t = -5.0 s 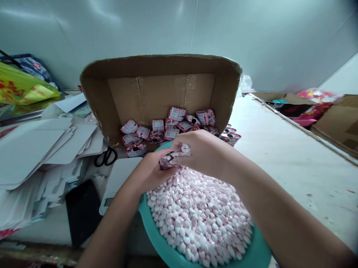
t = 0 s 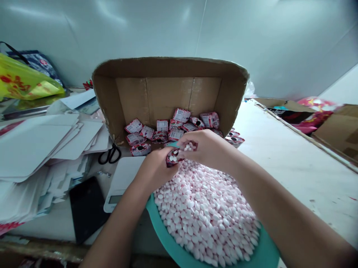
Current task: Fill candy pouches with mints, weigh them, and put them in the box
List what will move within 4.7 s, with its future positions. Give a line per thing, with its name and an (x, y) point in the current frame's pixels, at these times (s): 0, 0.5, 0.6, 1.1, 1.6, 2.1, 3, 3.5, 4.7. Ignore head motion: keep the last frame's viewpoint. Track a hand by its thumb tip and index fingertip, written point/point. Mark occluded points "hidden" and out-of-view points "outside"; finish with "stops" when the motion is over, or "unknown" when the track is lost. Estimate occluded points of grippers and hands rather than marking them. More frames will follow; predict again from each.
red and pink candy pouch: (174, 157) (174, 155) (175, 155) (174, 155) (173, 156) (172, 156) (133, 152) (130, 165) (130, 165)
red and pink candy pouch: (141, 150) (141, 150) (141, 150) (141, 150) (141, 150) (141, 150) (141, 150) (141, 150) (133, 150)
left hand: (177, 163)/(180, 156) (178, 163)/(179, 155) (178, 163)/(178, 156) (178, 162)/(178, 156) (178, 161)/(179, 155) (180, 161)/(181, 154) (134, 158)/(132, 145) (125, 160)/(126, 145) (129, 158)/(124, 155)
right hand: (179, 154)/(178, 149) (192, 144)/(187, 144) (193, 149)/(189, 151) (189, 152)/(187, 155) (185, 150)/(179, 155) (179, 151)/(175, 150) (187, 178)/(168, 160) (187, 175)/(174, 169) (181, 175)/(179, 174)

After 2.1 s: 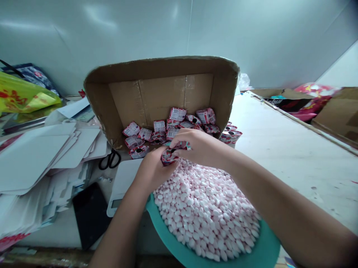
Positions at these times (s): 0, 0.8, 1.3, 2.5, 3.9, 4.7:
red and pink candy pouch: (169, 156) (131, 156) (129, 169) stops
red and pink candy pouch: (139, 152) (139, 152) (139, 152) (132, 153) (82, 131) (80, 134)
left hand: (177, 160)/(177, 153) (132, 161)/(129, 149) (123, 164)/(123, 149) (128, 161)/(123, 159) (82, 144)/(79, 148) (77, 148)/(77, 149)
right hand: (175, 151)/(171, 150) (185, 177)/(166, 160) (186, 174)/(173, 169) (179, 174)/(177, 173) (152, 157)/(154, 160) (126, 151)/(125, 152)

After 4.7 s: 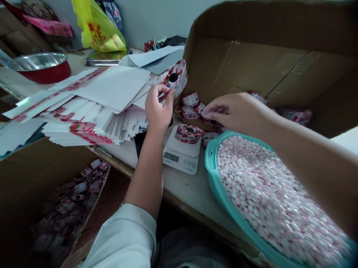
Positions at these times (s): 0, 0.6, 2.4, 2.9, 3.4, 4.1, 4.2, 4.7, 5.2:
red and pink candy pouch: (176, 78) (177, 82) (200, 101) (189, 84) (162, 75) (166, 81) (168, 82) (174, 82) (209, 119)
left hand: (175, 90)/(167, 93) (176, 92)/(167, 93) (194, 106)/(180, 101) (183, 91)/(168, 91) (151, 83)/(144, 90) (159, 84)/(151, 91) (162, 85)/(153, 91) (171, 86)/(157, 92) (207, 118)/(196, 115)
right hand: (209, 114)/(204, 115) (234, 132)/(229, 132) unknown

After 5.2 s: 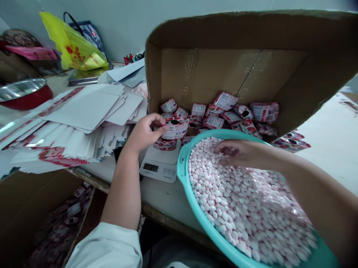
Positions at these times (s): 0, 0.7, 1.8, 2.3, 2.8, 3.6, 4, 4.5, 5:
red and pink candy pouch: (175, 127) (149, 106) (141, 106) (137, 106) stops
left hand: (171, 127)/(163, 125) (145, 112)/(140, 112) (139, 111)/(134, 110) (136, 110)/(132, 111) stops
right hand: (219, 161)/(216, 155) (223, 154)/(222, 156) (207, 137)/(207, 137) (167, 126)/(166, 128) (211, 142)/(212, 145) unknown

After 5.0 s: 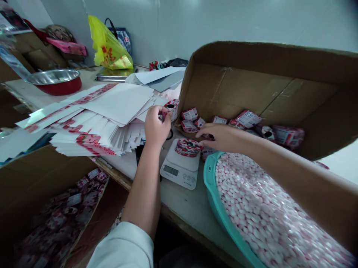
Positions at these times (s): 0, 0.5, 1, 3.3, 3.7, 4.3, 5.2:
red and pink candy pouch: (188, 148) (188, 148) (187, 146) (315, 169) (317, 175) stops
red and pink candy pouch: (172, 109) (174, 110) (173, 111) hidden outside (267, 161) (266, 169)
right hand: (198, 142)/(194, 137) (196, 146)/(191, 131) (189, 152)/(182, 138) (310, 178)/(318, 158) outside (281, 181)/(269, 165) (271, 199)/(258, 180)

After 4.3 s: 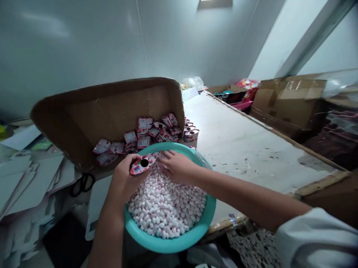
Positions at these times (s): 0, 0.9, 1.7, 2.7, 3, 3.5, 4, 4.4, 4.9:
red and pink candy pouch: (143, 165) (147, 169) (144, 169) (146, 170) (145, 170) (143, 171) (145, 172) stops
left hand: (150, 169)/(143, 162) (152, 175)/(154, 163) stops
right hand: (160, 168)/(155, 160) (167, 181)/(161, 171) (151, 172)/(146, 162) (169, 199)/(165, 173) (173, 184)/(167, 176) (149, 171)/(146, 164) (170, 189)/(160, 159) (173, 200)/(169, 176) (160, 173)/(161, 172)

